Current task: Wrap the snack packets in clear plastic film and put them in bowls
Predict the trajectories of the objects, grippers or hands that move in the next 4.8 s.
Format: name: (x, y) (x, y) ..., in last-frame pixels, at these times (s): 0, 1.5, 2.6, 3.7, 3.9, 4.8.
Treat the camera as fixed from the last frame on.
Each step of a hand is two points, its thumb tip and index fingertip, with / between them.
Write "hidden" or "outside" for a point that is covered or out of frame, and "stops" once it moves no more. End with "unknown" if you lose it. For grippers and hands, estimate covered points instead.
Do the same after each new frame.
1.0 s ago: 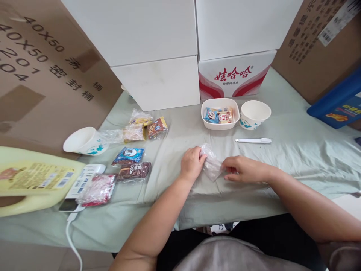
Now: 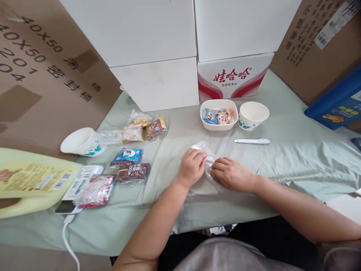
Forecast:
clear plastic film: (206, 157) (216, 159) hidden hidden hidden hidden
clear plastic film: (157, 130) (157, 130) (157, 130) (164, 124) (205, 149) (217, 160)
yellow and red snack packets: (156, 129) (156, 129) (156, 129) (162, 124) (202, 149) (216, 160)
white utility knife: (252, 141) (252, 141) (252, 141) (246, 142) (243, 144) (255, 147)
left hand: (203, 156)/(204, 153) (211, 165)/(213, 160) (205, 160)/(205, 157) (166, 129)/(162, 119) (197, 146)/(195, 139) (212, 172)/(210, 162)
right hand: (215, 176)/(212, 176) (221, 148)/(223, 148) (238, 123)/(241, 123) (252, 143)/(250, 142) (249, 144)/(246, 143) (248, 145)/(244, 140)

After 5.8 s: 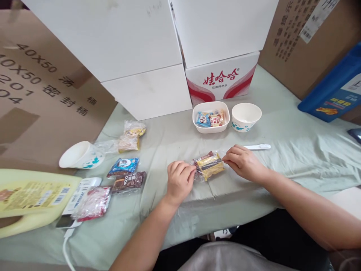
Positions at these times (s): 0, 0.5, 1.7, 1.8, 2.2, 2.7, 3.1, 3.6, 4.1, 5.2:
clear plastic film: (208, 167) (208, 180) (218, 175) (218, 176) (217, 177) (197, 176) (204, 174) (199, 165) (202, 183) (205, 175)
yellow and red snack packets: (209, 166) (210, 168) (211, 119) (208, 111) (209, 114) stops
left hand: (194, 169)/(196, 169) (202, 192)/(203, 195) (201, 189)/(190, 159) (201, 188)/(190, 159) (201, 188)/(191, 159) (174, 159)/(161, 150) (194, 178)/(191, 159) (191, 210)/(196, 194) (181, 203)/(181, 200) (206, 191)/(207, 170)
right hand: (225, 160)/(221, 162) (229, 183)/(234, 187) (213, 124)/(203, 113) (210, 116)/(200, 105) (213, 127)/(206, 124) (213, 179)/(210, 156) (219, 156)/(221, 141) (229, 211)/(211, 184) (241, 193)/(240, 200) (231, 153)/(229, 146)

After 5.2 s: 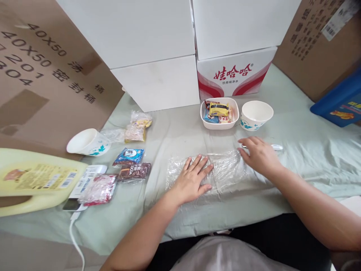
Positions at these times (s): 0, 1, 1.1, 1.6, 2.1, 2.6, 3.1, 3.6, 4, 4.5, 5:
clear plastic film: (212, 170) (211, 166) (211, 165) (211, 165) (209, 163) (210, 162) (210, 163) (216, 180) (206, 172) (208, 172) (208, 175)
left hand: (209, 186)/(212, 166) (197, 196)/(196, 182) (194, 191)/(194, 183) (176, 179)/(181, 182) (178, 161)/(178, 161) (188, 161)/(188, 155) (207, 182)/(207, 160) (226, 200)/(231, 200) (198, 165)/(197, 170) (201, 167)/(203, 166) (209, 172)/(208, 160)
right hand: (238, 150)/(236, 144) (249, 172)/(248, 176) (249, 170)/(248, 170) (250, 172)/(247, 176) (243, 156)/(240, 159) (232, 160)/(225, 151) (239, 178)/(229, 161) (231, 177)/(221, 175) (227, 188)/(217, 191) (225, 194)/(217, 190) (222, 194)/(214, 186)

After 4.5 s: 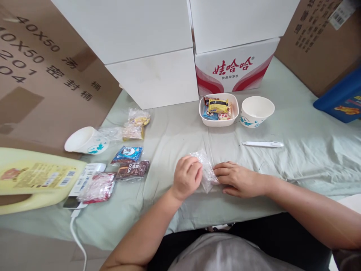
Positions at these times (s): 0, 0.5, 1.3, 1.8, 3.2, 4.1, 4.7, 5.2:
clear plastic film: (206, 170) (207, 173) (214, 173) (212, 169) (216, 160) (240, 133) (255, 115) (255, 115)
dark brown snack packets: (133, 170) (133, 170) (133, 170) (133, 170) (133, 170) (133, 170) (138, 173) (157, 179)
clear plastic film: (133, 172) (133, 172) (133, 172) (133, 172) (133, 172) (133, 172) (138, 175) (157, 181)
white utility knife: (263, 144) (263, 144) (263, 144) (263, 144) (263, 144) (263, 144) (250, 142) (246, 140)
left hand: (200, 165)/(202, 164) (208, 170)/(207, 158) (212, 177)/(214, 177) (200, 171)/(209, 167) (207, 178)/(212, 177) (191, 169)/(197, 166) (169, 164)/(177, 158) (158, 180)/(160, 163)
right hand: (223, 192)/(215, 188) (221, 193)/(213, 185) (218, 194)/(216, 196) (210, 160)/(212, 160) (228, 161)/(221, 165) (258, 108)/(260, 106) (258, 145)/(256, 143) (251, 145)/(250, 142)

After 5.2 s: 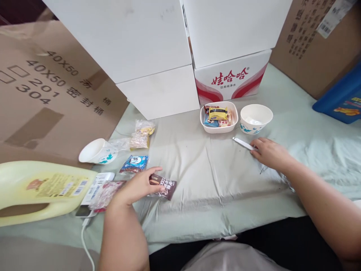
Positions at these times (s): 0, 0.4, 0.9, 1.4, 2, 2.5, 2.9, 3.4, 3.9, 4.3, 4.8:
dark brown snack packets: (162, 187) (221, 160) (220, 161) (214, 166) (211, 163) (209, 163) (211, 164) (208, 162) (210, 150) (214, 116) (217, 122)
clear plastic film: (162, 188) (221, 159) (220, 160) (214, 165) (213, 164) (213, 167) (210, 169) (210, 174) (214, 171) (206, 165) (202, 167)
white utility knife: (246, 145) (246, 147) (239, 152) (255, 150) stops
left hand: (163, 188)/(164, 171) (211, 175)/(215, 168) (209, 178)/(215, 171) (205, 172)/(210, 164) (198, 180)/(202, 182) (195, 174)/(195, 168) (213, 187)/(218, 178) (202, 186)/(200, 165) (202, 190)/(195, 161) (203, 191)/(197, 166) (201, 185)/(195, 169)
right hand: (253, 149)/(251, 147) (251, 150)/(249, 147) (250, 153)/(241, 151) (224, 171)/(214, 169) (243, 165)/(232, 157) (231, 178)/(231, 172) (224, 180)/(217, 157) (215, 170)/(209, 151) (216, 155)/(209, 144) (219, 123)/(212, 112) (228, 187)/(216, 169)

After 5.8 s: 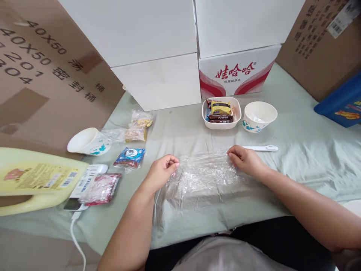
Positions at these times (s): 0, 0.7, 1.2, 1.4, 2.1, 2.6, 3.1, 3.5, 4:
clear plastic film: (204, 175) (201, 165) (205, 165) (203, 166) (195, 166) (202, 162) (204, 166) (204, 165) (209, 161)
left hand: (179, 165)/(178, 164) (176, 154)/(173, 151) unknown
right hand: (230, 155)/(229, 157) (225, 151)/(226, 151) (234, 142)/(236, 142) (216, 166)/(215, 153) (217, 174)/(213, 156) (236, 171)/(238, 177) (239, 162)/(240, 165) (236, 156)/(237, 158) (230, 151)/(231, 149)

